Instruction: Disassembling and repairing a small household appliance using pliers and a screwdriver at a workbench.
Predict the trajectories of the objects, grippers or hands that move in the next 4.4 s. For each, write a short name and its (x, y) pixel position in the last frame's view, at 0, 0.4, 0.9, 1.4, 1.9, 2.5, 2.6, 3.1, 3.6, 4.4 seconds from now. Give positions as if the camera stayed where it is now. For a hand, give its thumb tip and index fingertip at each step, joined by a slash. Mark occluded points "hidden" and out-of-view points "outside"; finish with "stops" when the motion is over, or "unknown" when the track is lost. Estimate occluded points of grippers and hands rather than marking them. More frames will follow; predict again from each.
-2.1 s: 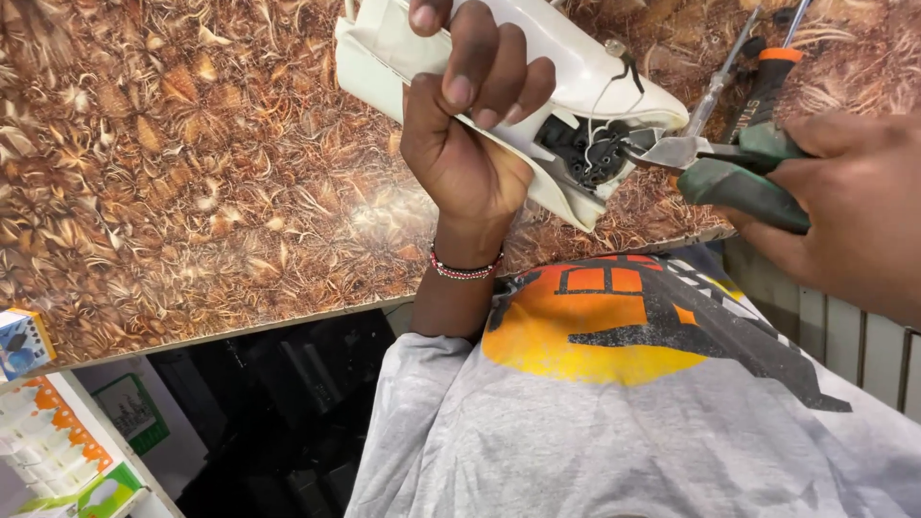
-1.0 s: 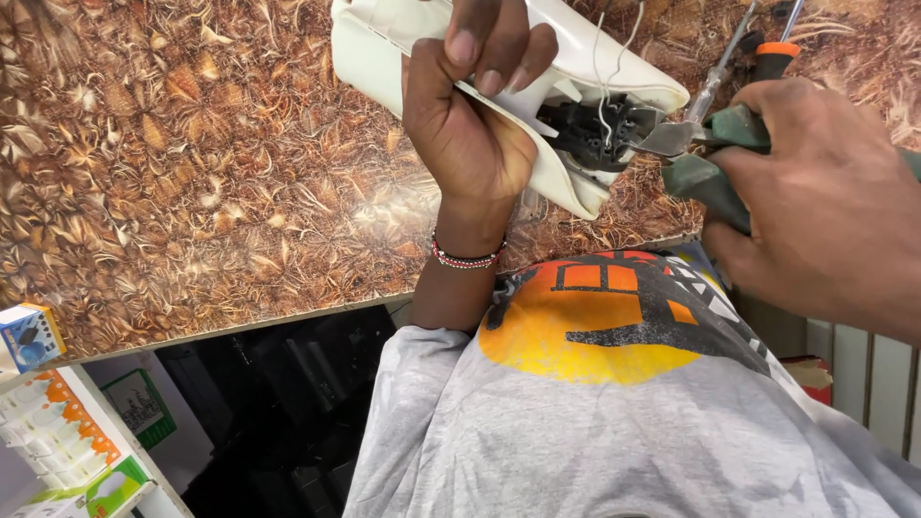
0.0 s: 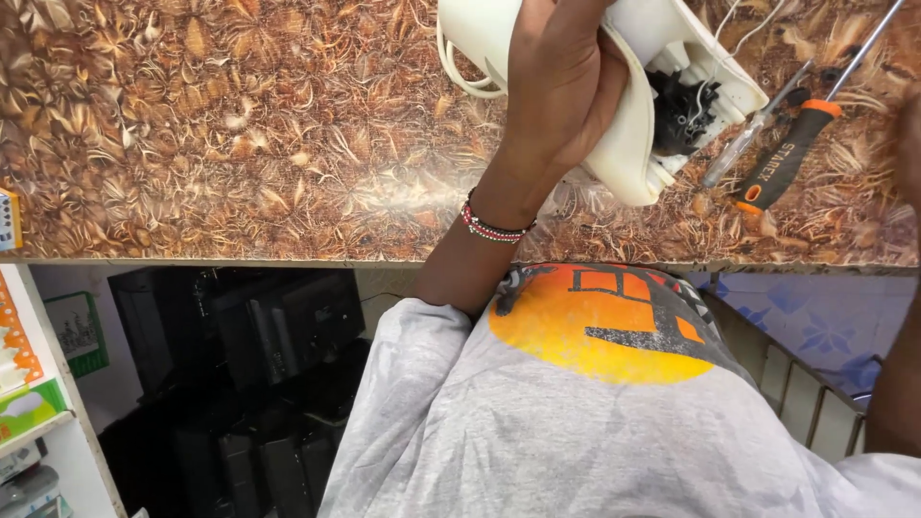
white plastic appliance housing: (619, 65) (582, 64) (567, 66) (560, 66) (573, 69) (580, 60) (580, 59) (582, 59) (567, 53) (601, 32)
green-handled pliers: (830, 191) (885, 158) stops
left hand: outside (560, 8)/(596, 14) (471, 20)/outside (479, 10)/(444, 5) (439, 47)/outside (460, 85)/(468, 96) (463, 84)/(476, 89) (413, 118)/(403, 75) (528, 99)/(547, 25) outside
right hand: (906, 86)/(885, 120) (594, 153)/(695, 26) (593, 154)/(686, 37) (580, 159)/(668, 45) (591, 153)/(683, 37) (587, 140)/(686, 17) (590, 139)/(689, 17) (597, 149)/(713, 37) (583, 158)/(701, 26) (641, 150)/(703, 66)

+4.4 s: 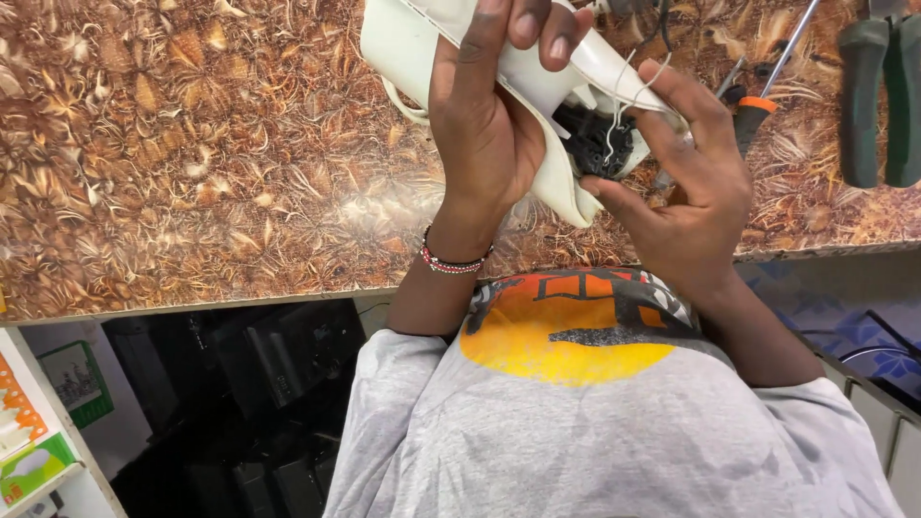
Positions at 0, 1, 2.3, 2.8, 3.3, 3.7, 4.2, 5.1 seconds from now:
white plastic appliance housing: (525, 79) (527, 65) hidden (544, 67) (545, 68) (535, 75) (522, 74) (526, 124)
black plastic connector with white wires: (594, 138) (619, 129) (652, 108) (635, 127) (636, 122) (624, 136) (656, 198) (708, 61)
left hand: (496, 2)/(504, 32) outside/(531, 7) unknown
right hand: (584, 181)/(634, 96) (622, 176)/(646, 99) (696, 101)/(680, 91) (654, 136)/(662, 112) (628, 172)/(686, 83) (650, 147)/(652, 131) (651, 208)/(691, 195) (689, 68)/(729, 24)

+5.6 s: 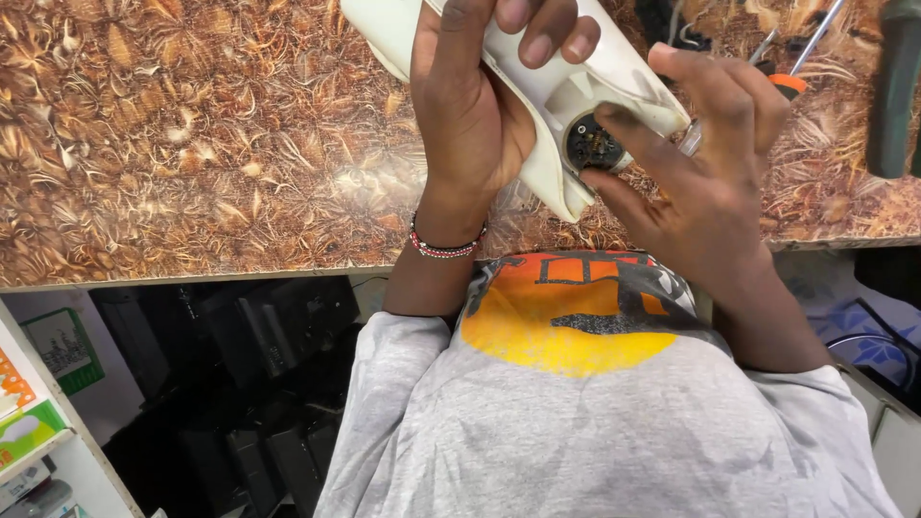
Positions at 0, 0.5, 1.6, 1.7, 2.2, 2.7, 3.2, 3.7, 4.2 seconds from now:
white plastic appliance housing: (525, 83) (514, 80) (530, 77) (527, 76) (520, 77) (513, 60) (526, 42) (530, 41) (520, 62)
left hand: outside/(487, 9) outside/(484, 12) outside/(498, 17) outside/(495, 16) outside/(495, 4) outside/(495, 4) outside outside outside/(506, 4)
right hand: (584, 172)/(605, 117) (589, 161)/(594, 146) (706, 65)/(709, 50) (735, 53)/(737, 34) (607, 148)/(614, 141) (612, 141)/(621, 146) (632, 162)/(636, 149) (613, 157)/(631, 134) (608, 142)/(623, 137)

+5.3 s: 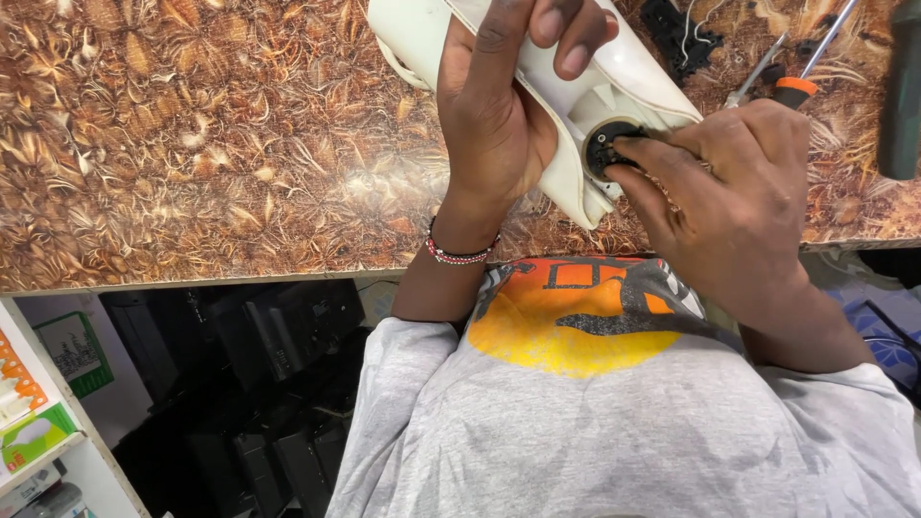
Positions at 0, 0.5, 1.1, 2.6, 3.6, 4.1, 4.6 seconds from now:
white plastic appliance housing: (540, 86) (538, 88) (545, 91) (560, 83) (599, 53) (600, 7) (599, 25)
green-handled pliers: (902, 94) (902, 94) (902, 94) hidden (804, 188) (787, 195) (891, 131)
left hand: outside/(529, 38) outside/(529, 37) outside/(532, 28) outside/(536, 26) outside outside outside
right hand: (603, 165)/(625, 144) (599, 176)/(614, 170) (731, 81)/(739, 67) unknown

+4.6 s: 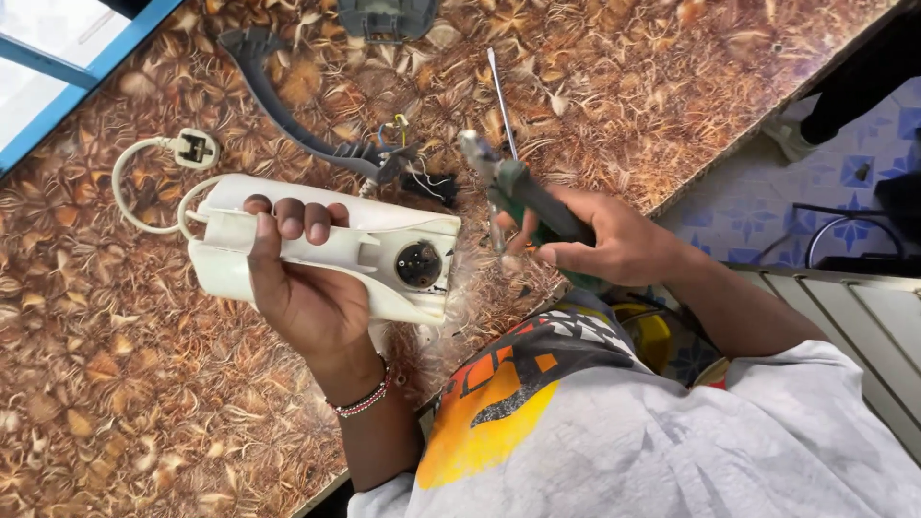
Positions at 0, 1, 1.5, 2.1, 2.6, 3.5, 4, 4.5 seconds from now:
white plastic appliance housing: (328, 252) (327, 259) (328, 257) (325, 256) (324, 263) (303, 304) (292, 316) (301, 318)
green-handled pliers: (525, 199) (590, 147) (589, 165) (579, 166) (557, 169) (448, 262) (436, 267) (483, 253)
left hand: (265, 222)/(260, 215) (266, 240)/(260, 229) (265, 241)/(260, 230) (264, 243)/(257, 230) (263, 251)/(256, 238) (251, 271)/(274, 280) (248, 278)/(268, 286) (257, 274)/(274, 281)
right hand: (543, 253)/(529, 232) (611, 158)/(612, 139) (579, 152)/(612, 116) (578, 157)/(573, 166) (547, 173)/(534, 180) (529, 266)/(460, 230) (520, 276)/(450, 244) (552, 251)/(455, 178)

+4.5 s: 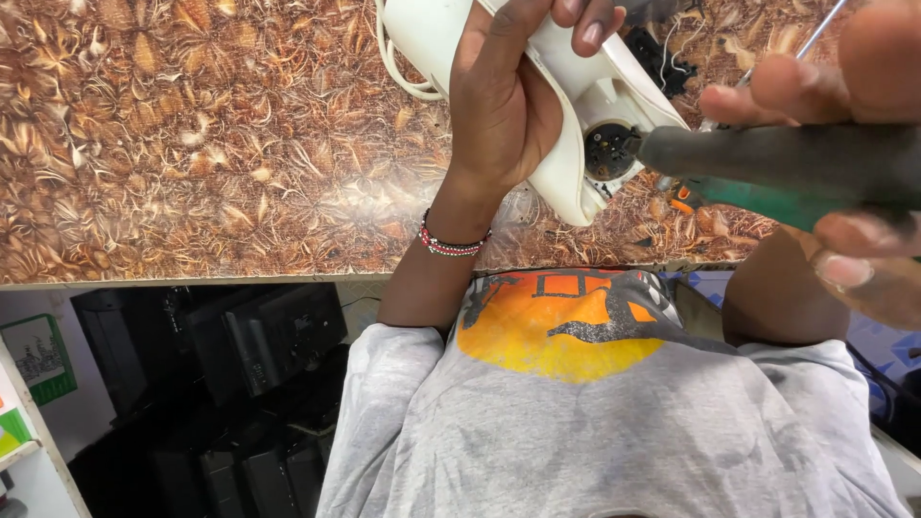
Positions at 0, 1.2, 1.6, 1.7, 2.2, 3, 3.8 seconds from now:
white plastic appliance housing: (537, 86) (559, 68) (555, 69) (559, 73) (556, 74) (554, 75) (556, 67)
green-handled pliers: (755, 165) (828, 165) (767, 138) (795, 160) (789, 165) (730, 129) (732, 107)
left hand: outside/(543, 15) outside outside outside/(546, 2) outside outside/(545, 2) outside
right hand: (831, 219)/(870, 44) (871, 231)/(768, 202) outside/(898, 110) outside outside/(877, 184) outside/(861, 34) (800, 180)/(642, 38)

